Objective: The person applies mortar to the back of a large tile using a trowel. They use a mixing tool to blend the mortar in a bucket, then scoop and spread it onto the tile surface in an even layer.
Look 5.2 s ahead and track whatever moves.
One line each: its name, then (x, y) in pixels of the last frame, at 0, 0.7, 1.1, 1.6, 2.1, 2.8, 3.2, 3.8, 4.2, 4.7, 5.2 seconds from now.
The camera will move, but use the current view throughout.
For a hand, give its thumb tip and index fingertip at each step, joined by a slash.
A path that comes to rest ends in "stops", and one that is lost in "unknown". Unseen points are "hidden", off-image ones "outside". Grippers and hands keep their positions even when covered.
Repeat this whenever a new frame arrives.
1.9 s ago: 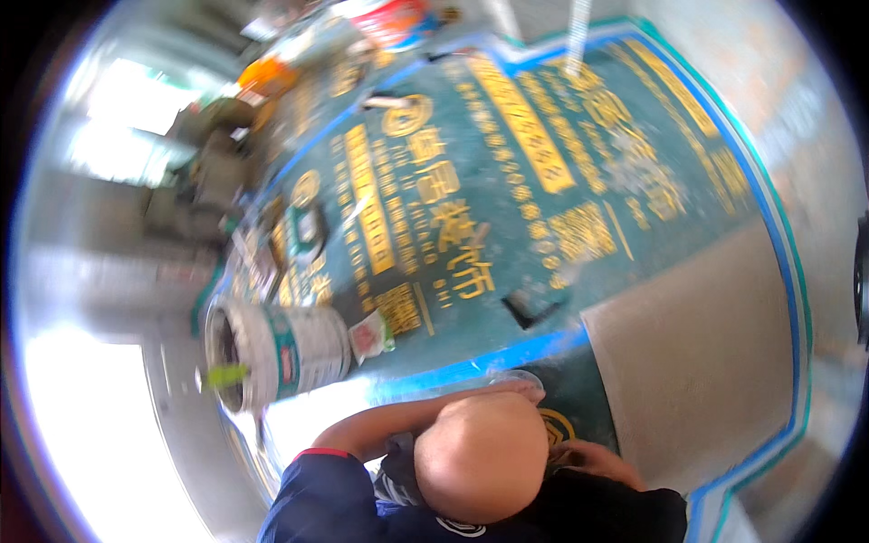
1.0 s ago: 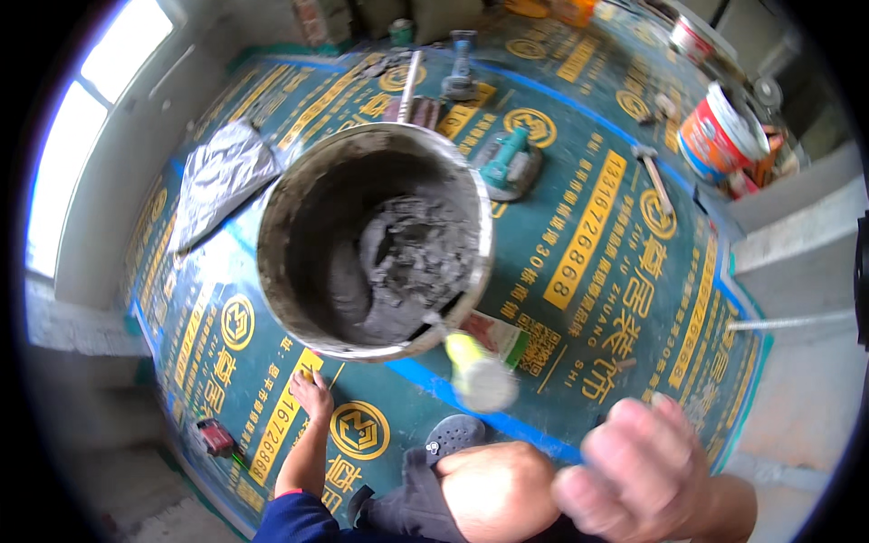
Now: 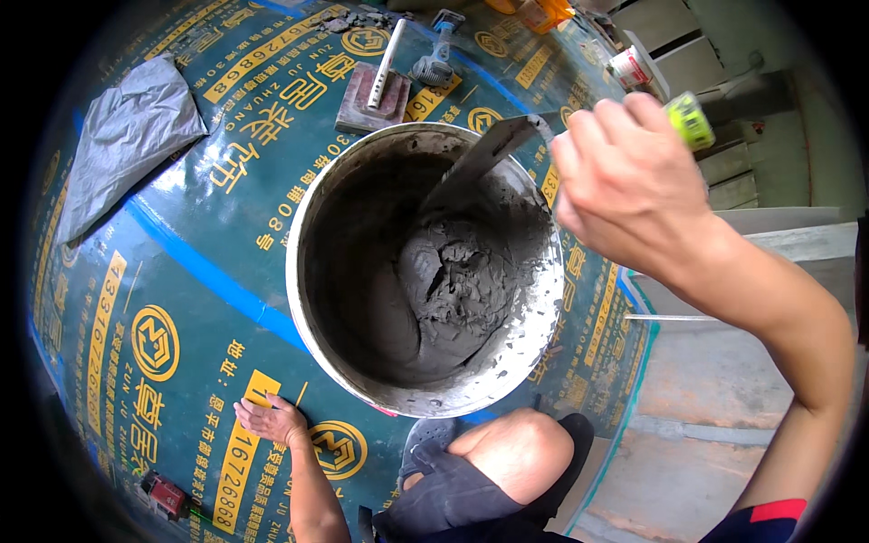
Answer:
steel trowel with yellow-green handle: (513, 138) (584, 65) (602, 278) (540, 360) (537, 332) (570, 317) (584, 458) (557, 477) stops
left hand: (266, 394)/(239, 399) (265, 395)/(238, 398) (255, 390)/(230, 393) (292, 386)/(271, 381) (437, 531)/(421, 533) outside outside (627, 370)/(587, 386) (563, 130)/(542, 140) (612, 13)/(611, 18) (644, 62)/(644, 61)
right hand: (577, 175)/(592, 166) (670, 129)/(696, 103) (625, 319)/(613, 340) (611, 371)/(607, 347) (630, 362)/(623, 334) (640, 369)/(627, 349) (602, 449)/(595, 459) (626, 470)/(617, 477) (695, 306)/(690, 311) (725, 186)/(719, 191) (770, 217)/(766, 228)

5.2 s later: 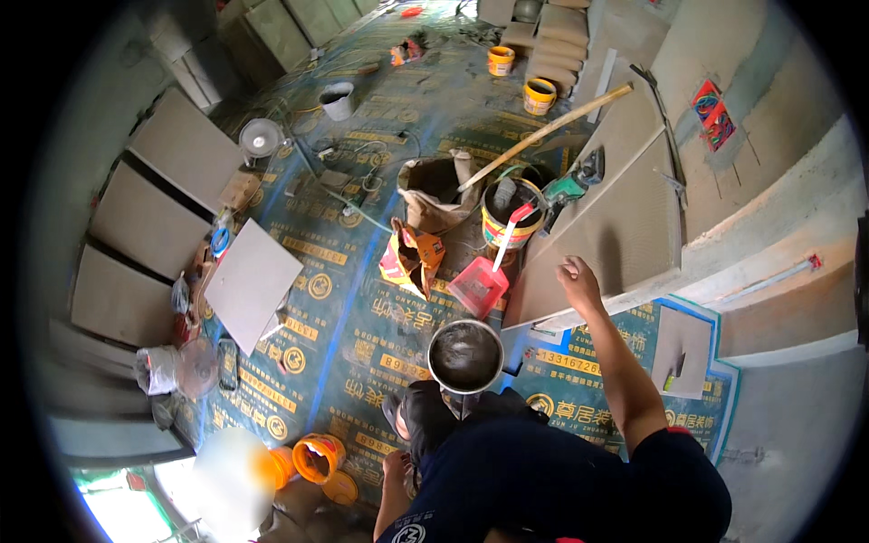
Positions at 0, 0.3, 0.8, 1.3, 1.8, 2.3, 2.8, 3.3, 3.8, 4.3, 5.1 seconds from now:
green corded electric mortar mixer: (566, 186) (566, 186) (577, 210) (521, 192) (520, 150) (528, 173) (497, 138) (450, 132) (365, 213) (277, 370) outside
left hand: (399, 450)/(402, 452) (373, 399)/(373, 402) (339, 352)/(340, 358) (361, 297)/(363, 304) (368, 299)/(367, 305) (336, 327)/(337, 332) (317, 319)/(316, 322) (332, 256)/(333, 258) (422, 254)/(432, 267) (334, 194)/(334, 195) (334, 399)/(337, 396)
right hand: (555, 268)/(561, 260) (567, 210)/(582, 206) (620, 188)/(628, 182) (545, 166)/(547, 170) (553, 127)/(558, 132) (563, 151)/(566, 157) (543, 108)/(547, 114) (500, 99)/(510, 106) (332, 225)/(343, 231) (222, 441)/(249, 447) outside

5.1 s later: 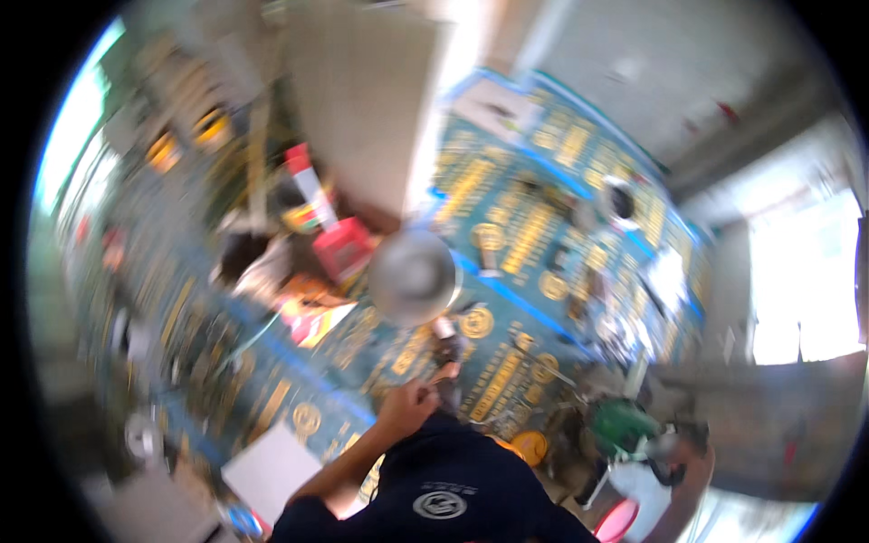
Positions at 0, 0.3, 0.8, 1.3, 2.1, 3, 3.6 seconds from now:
green corded electric mortar mixer: (622, 428) (664, 382) (715, 278) (696, 213) (653, 195) (635, 226) (644, 222)
left hand: (433, 397)/(430, 395) (492, 361)/(488, 368) (517, 305)/(512, 315) (482, 311)/(479, 316) (630, 174)/(629, 178) (610, 185)/(614, 187) (611, 186)/(618, 188)
right hand: (682, 454)/(683, 440) (716, 408)/(718, 407) (749, 307)/(750, 308) (706, 219)/(705, 218) (663, 187)/(660, 188) (647, 249)/(647, 250) (664, 242)/(661, 240)

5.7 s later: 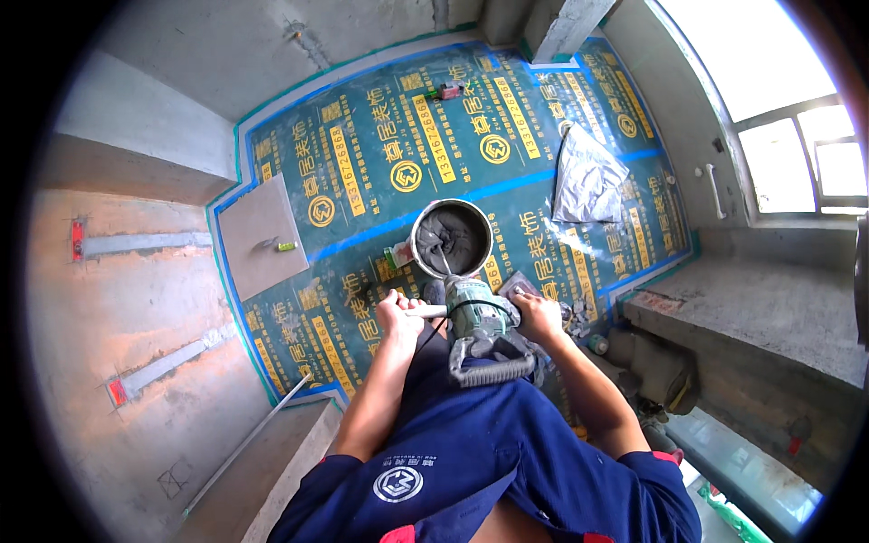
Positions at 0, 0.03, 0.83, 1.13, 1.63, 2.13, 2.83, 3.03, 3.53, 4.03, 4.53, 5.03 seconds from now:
green corded electric mortar mixer: (475, 312) (474, 311) (491, 303) (495, 299) (499, 296) (505, 300) (502, 297) (490, 290) (492, 289) (486, 304) (478, 313) (476, 306)
left hand: (390, 290)/(396, 298) (390, 289)/(396, 298) (404, 292)/(410, 299) (407, 291)/(415, 296) (411, 285)/(419, 290) (418, 284)/(425, 291) (418, 287)/(423, 293) (417, 291)/(421, 295) (422, 283)/(423, 286) (409, 274)/(415, 278) (396, 285)/(400, 290) (392, 269)/(397, 276)
right hand: (515, 313)/(514, 301) (515, 312)/(515, 301) (534, 297)/(532, 288) (537, 297)/(537, 285) (540, 290)/(540, 281) (547, 298)/(547, 290) (546, 294)/(545, 284) (532, 284)/(530, 274) (525, 287)/(526, 273) (527, 317)/(530, 306) (515, 330)/(521, 313) (502, 323)/(514, 303)

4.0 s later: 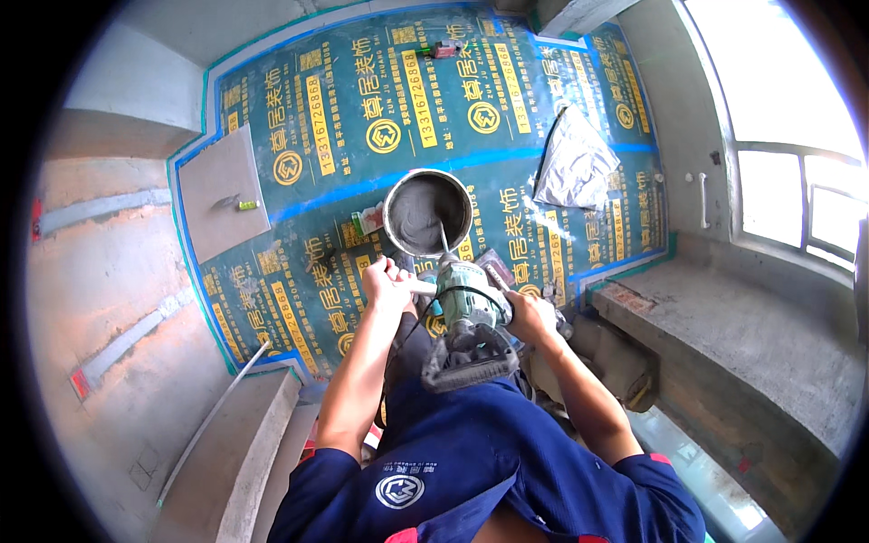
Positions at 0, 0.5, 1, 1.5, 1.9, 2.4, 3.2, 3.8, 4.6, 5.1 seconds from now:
green corded electric mortar mixer: (464, 297) (456, 309) (454, 301) (465, 295) (449, 270) (463, 267) (494, 295) (473, 290) (467, 267) (471, 276)
left hand: (381, 256)/(388, 262) (367, 270)/(372, 277) (364, 253)/(370, 262) (377, 241)/(383, 251) (376, 244)/(374, 251) (386, 244)/(390, 251) (399, 280)/(405, 287) (374, 274)/(381, 282) (386, 239)/(390, 244) (389, 248)/(394, 252)
right hand: (506, 315)/(510, 303) (494, 331)/(501, 312) (481, 320)/(495, 299) (497, 312)/(504, 297) (490, 273)/(492, 268) (509, 274)/(508, 267) (540, 300)/(541, 290) (516, 290)/(518, 278) (503, 275)/(505, 261) (511, 288)/(511, 273)

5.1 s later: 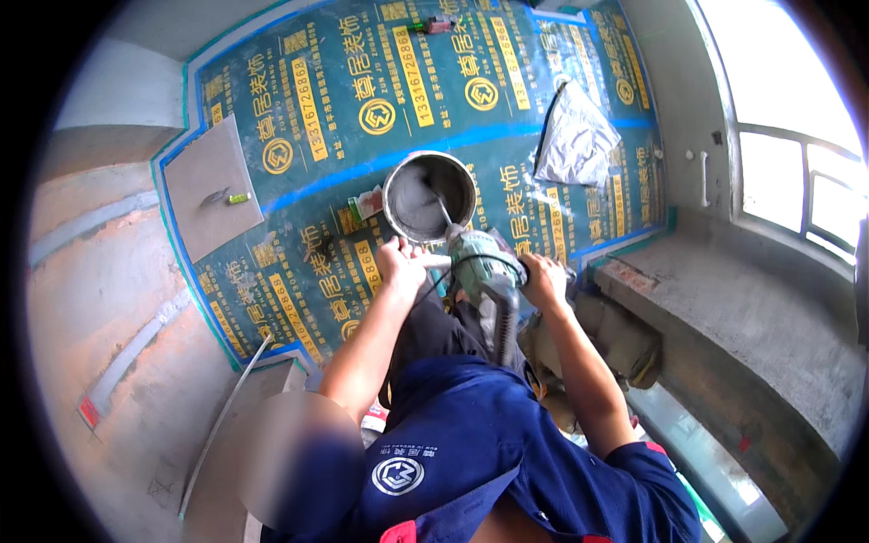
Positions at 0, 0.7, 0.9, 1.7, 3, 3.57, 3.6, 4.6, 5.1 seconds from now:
green corded electric mortar mixer: (481, 265) (493, 290) (480, 298) (469, 323) (459, 336) (461, 350) (463, 350) (510, 379) (506, 373)
left hand: (394, 238)/(400, 242) (426, 302)/(427, 308) (416, 315)/(415, 323) (415, 338)/(414, 347) (397, 340)/(400, 346) (385, 338)/(389, 350) (384, 336)/(389, 348) (524, 360)/(523, 367) (512, 342)/(513, 354)
right hand: (521, 276)/(522, 260) (537, 272)/(536, 268) (527, 279)/(523, 275) (513, 310)/(504, 296) (503, 333)/(497, 324) (504, 353)/(503, 340) (503, 355)/(503, 342) (497, 375)/(497, 363) (498, 374)/(498, 362)

